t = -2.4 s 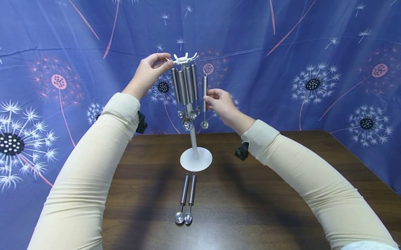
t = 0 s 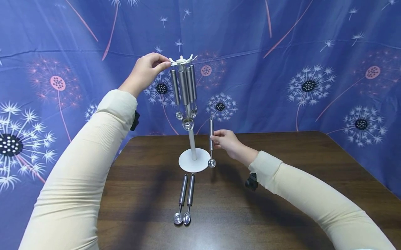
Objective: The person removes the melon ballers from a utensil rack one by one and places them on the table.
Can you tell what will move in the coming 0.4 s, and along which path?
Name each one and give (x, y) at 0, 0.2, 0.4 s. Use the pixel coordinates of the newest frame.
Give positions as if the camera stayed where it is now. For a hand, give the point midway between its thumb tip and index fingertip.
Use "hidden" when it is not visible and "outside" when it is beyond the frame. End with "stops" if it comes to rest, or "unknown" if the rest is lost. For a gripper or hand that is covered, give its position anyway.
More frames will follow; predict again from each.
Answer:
steel melon baller with round scoop: (211, 142) (212, 146) (211, 152)
right hand: (215, 136) (215, 141) (214, 147)

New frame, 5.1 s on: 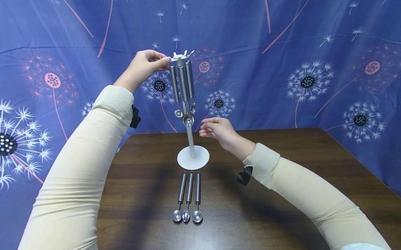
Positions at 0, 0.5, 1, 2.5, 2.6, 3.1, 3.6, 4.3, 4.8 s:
steel melon baller with narrow oval scoop: hidden (192, 86) (192, 86) (198, 80) (198, 78) (200, 89) (201, 105) (204, 121) (207, 127)
right hand: (206, 123) (203, 100) (201, 83) (200, 74) (200, 73) (202, 82) (204, 99) (207, 116) (210, 122)

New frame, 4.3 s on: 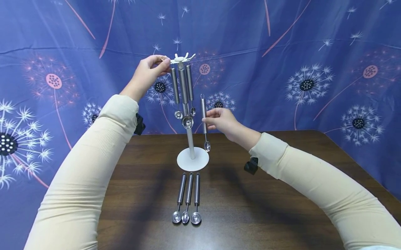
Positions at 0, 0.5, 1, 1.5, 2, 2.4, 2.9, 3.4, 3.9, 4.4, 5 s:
steel melon baller with narrow oval scoop: (204, 123) (208, 128) (210, 132) (212, 136) (213, 139) (213, 142) (214, 146) (211, 156) (212, 168) (208, 183) (208, 193)
right hand: (207, 118) (210, 123) (213, 127) (215, 130) (216, 134) (216, 137) (216, 140) (214, 151) (215, 162) (212, 178) (211, 190)

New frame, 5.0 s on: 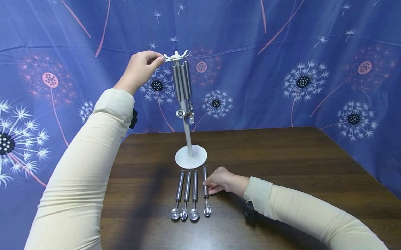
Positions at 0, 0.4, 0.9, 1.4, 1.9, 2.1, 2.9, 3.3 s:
right hand: (208, 186) (208, 188) (207, 188) (209, 186) (211, 167) (209, 152) (200, 97) (198, 82)

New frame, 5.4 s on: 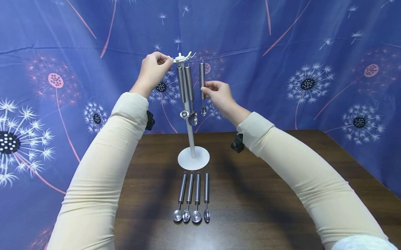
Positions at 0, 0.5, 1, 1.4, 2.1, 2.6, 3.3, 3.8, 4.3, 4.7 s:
steel melon baller with oval scoop: (203, 88) (209, 101) (212, 111) (216, 125) (220, 145) (218, 161) (218, 182) (218, 193) (218, 195) (215, 195)
right hand: (206, 85) (212, 97) (215, 108) (219, 123) (223, 144) (222, 158) (220, 180) (220, 191) stops

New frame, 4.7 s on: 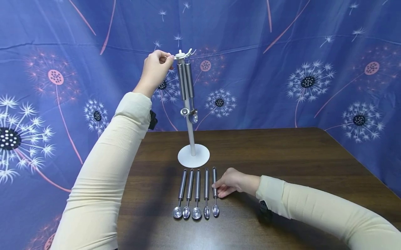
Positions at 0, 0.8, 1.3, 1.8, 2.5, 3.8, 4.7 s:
right hand: (218, 190) (218, 191) (218, 192) (221, 178) (213, 144) (203, 94) (193, 82)

